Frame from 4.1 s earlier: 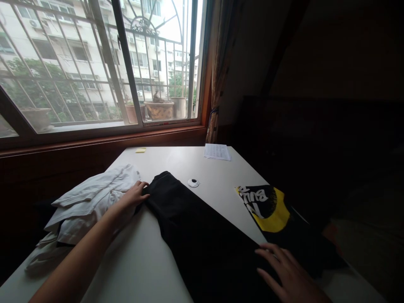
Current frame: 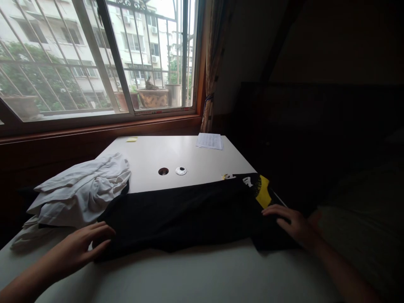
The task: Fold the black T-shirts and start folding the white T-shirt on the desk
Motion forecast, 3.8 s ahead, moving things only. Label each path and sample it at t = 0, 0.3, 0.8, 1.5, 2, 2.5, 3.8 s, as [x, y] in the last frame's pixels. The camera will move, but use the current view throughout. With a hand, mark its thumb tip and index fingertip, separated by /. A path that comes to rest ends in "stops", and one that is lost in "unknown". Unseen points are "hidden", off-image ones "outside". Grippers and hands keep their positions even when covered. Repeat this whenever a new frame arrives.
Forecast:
left hand: [110, 234]/[115, 231] [132, 200]/[135, 196] [135, 192]/[135, 193] [178, 205]/[181, 190] [160, 197]/[160, 184] [141, 198]/[143, 186] [157, 278]/[170, 244]
right hand: [273, 216]/[264, 214] [249, 186]/[249, 182] [242, 180]/[240, 176] [228, 190]/[226, 181] [218, 187]/[219, 176] [230, 183]/[230, 177] [252, 196]/[256, 200]

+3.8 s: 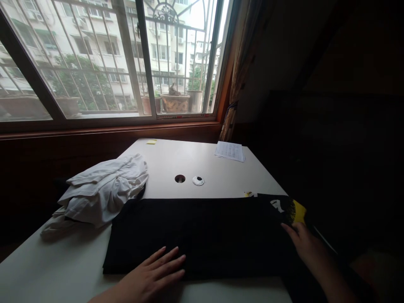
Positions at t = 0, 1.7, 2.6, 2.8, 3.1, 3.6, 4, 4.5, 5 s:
plain black T-shirt: [201, 236] [221, 239] [181, 238] [192, 233] [195, 229] [198, 226] [200, 227] [199, 227] [196, 225]
left hand: outside/[188, 271] [173, 220]/[180, 206] [154, 201]/[160, 191] [155, 200]/[161, 193] [160, 201]/[165, 198] [175, 201]/[174, 200] [177, 198]/[175, 199] [176, 200]/[176, 198] [177, 189]/[176, 187]
right hand: [285, 226]/[289, 231] [310, 231]/[314, 230] [207, 239]/[204, 220] [225, 227]/[219, 212] [205, 258]/[201, 239] [192, 265]/[187, 260] [190, 270]/[187, 265] [185, 279]/[183, 270] [198, 256]/[192, 251]

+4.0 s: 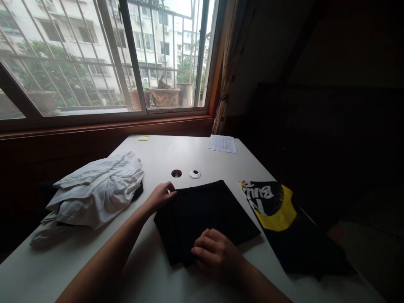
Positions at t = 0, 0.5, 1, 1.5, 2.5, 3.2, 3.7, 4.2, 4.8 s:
plain black T-shirt: [201, 217] [200, 217] [198, 216] [191, 212] [189, 229] [188, 225] [190, 223] [190, 223] [193, 219]
left hand: [176, 192]/[174, 193] [175, 194]/[175, 192] [176, 184]/[175, 182] [167, 170]/[167, 168] [182, 213]/[185, 196] [171, 206]/[173, 191] [151, 190]/[154, 186] [153, 195]/[155, 190] [148, 194]/[153, 190]
right hand: [195, 258]/[192, 254] [191, 267]/[189, 259] [203, 244]/[198, 240] [194, 239]/[190, 233] [205, 223]/[203, 203] [197, 197]/[197, 183] [214, 190]/[214, 181] [209, 198]/[204, 190] [213, 194]/[207, 187]

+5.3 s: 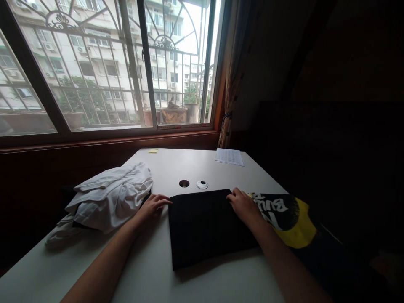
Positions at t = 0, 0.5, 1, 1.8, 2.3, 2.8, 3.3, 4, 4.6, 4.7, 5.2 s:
plain black T-shirt: [208, 226] [207, 229] [204, 225] [203, 213] [196, 214] [194, 215] [194, 214] [191, 215] [193, 215] [193, 215] [194, 223]
left hand: [160, 207]/[172, 203] [160, 208]/[173, 207] [174, 214]/[180, 214] [177, 218]/[183, 217] [172, 236]/[175, 234] [165, 253]/[168, 254] [160, 247]/[161, 251] [153, 254]/[158, 257] [168, 254]/[177, 248] [168, 255]/[178, 249] [168, 262]/[172, 268]
right hand: [233, 201]/[227, 200] [232, 212]/[233, 213] [223, 202]/[219, 196] [222, 200]/[220, 195] [222, 201]/[219, 199] [200, 260]/[200, 252] [212, 251]/[207, 252] [215, 250]/[213, 254] [219, 245]/[213, 241] [218, 243]/[213, 239] [216, 250]/[226, 260]

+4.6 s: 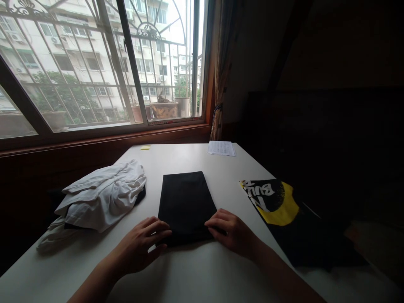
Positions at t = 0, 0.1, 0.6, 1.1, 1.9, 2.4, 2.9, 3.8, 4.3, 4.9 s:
plain black T-shirt: [186, 205] [188, 206] [190, 214] [189, 221] [199, 232] [208, 235] [238, 238] [325, 191] [332, 196] [313, 204]
left hand: [163, 244]/[173, 238] [164, 245]/[173, 238] [165, 251]/[169, 256] [164, 234]/[170, 235] [161, 228]/[162, 234] [159, 216]/[161, 211] [189, 203]/[187, 191] [235, 177]/[228, 176] [258, 170]/[255, 168] [245, 178]/[245, 174]
right hand: [212, 231]/[206, 228] [211, 229]/[207, 226] [210, 235]/[219, 243] [213, 220]/[208, 211] [220, 220]/[217, 202] [225, 226]/[221, 207] [249, 239]/[247, 221] [318, 219]/[316, 204] [349, 201]/[347, 193] [334, 218]/[332, 209]

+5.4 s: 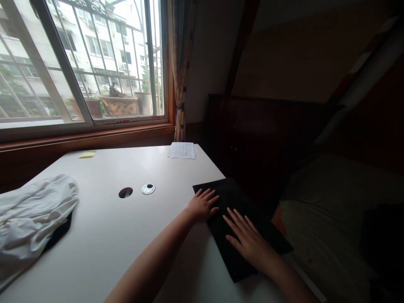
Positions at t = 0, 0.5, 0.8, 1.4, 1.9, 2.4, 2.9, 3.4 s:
plain black T-shirt: [235, 221] [234, 224] [231, 222] [204, 212] [201, 213] [201, 226] stops
left hand: [219, 209]/[220, 197] [205, 196]/[203, 185] [198, 191]/[196, 181] [179, 180]/[183, 174] [194, 202]/[194, 190] [171, 221]/[175, 204] [134, 234]/[141, 215] [131, 232]/[139, 217]
right hand: [229, 237]/[224, 215] [237, 239]/[233, 220] [240, 241]/[236, 220] [205, 232]/[207, 213] [202, 195]/[204, 185] [193, 202]/[192, 190] [175, 217]/[177, 203] [186, 211]/[187, 198]

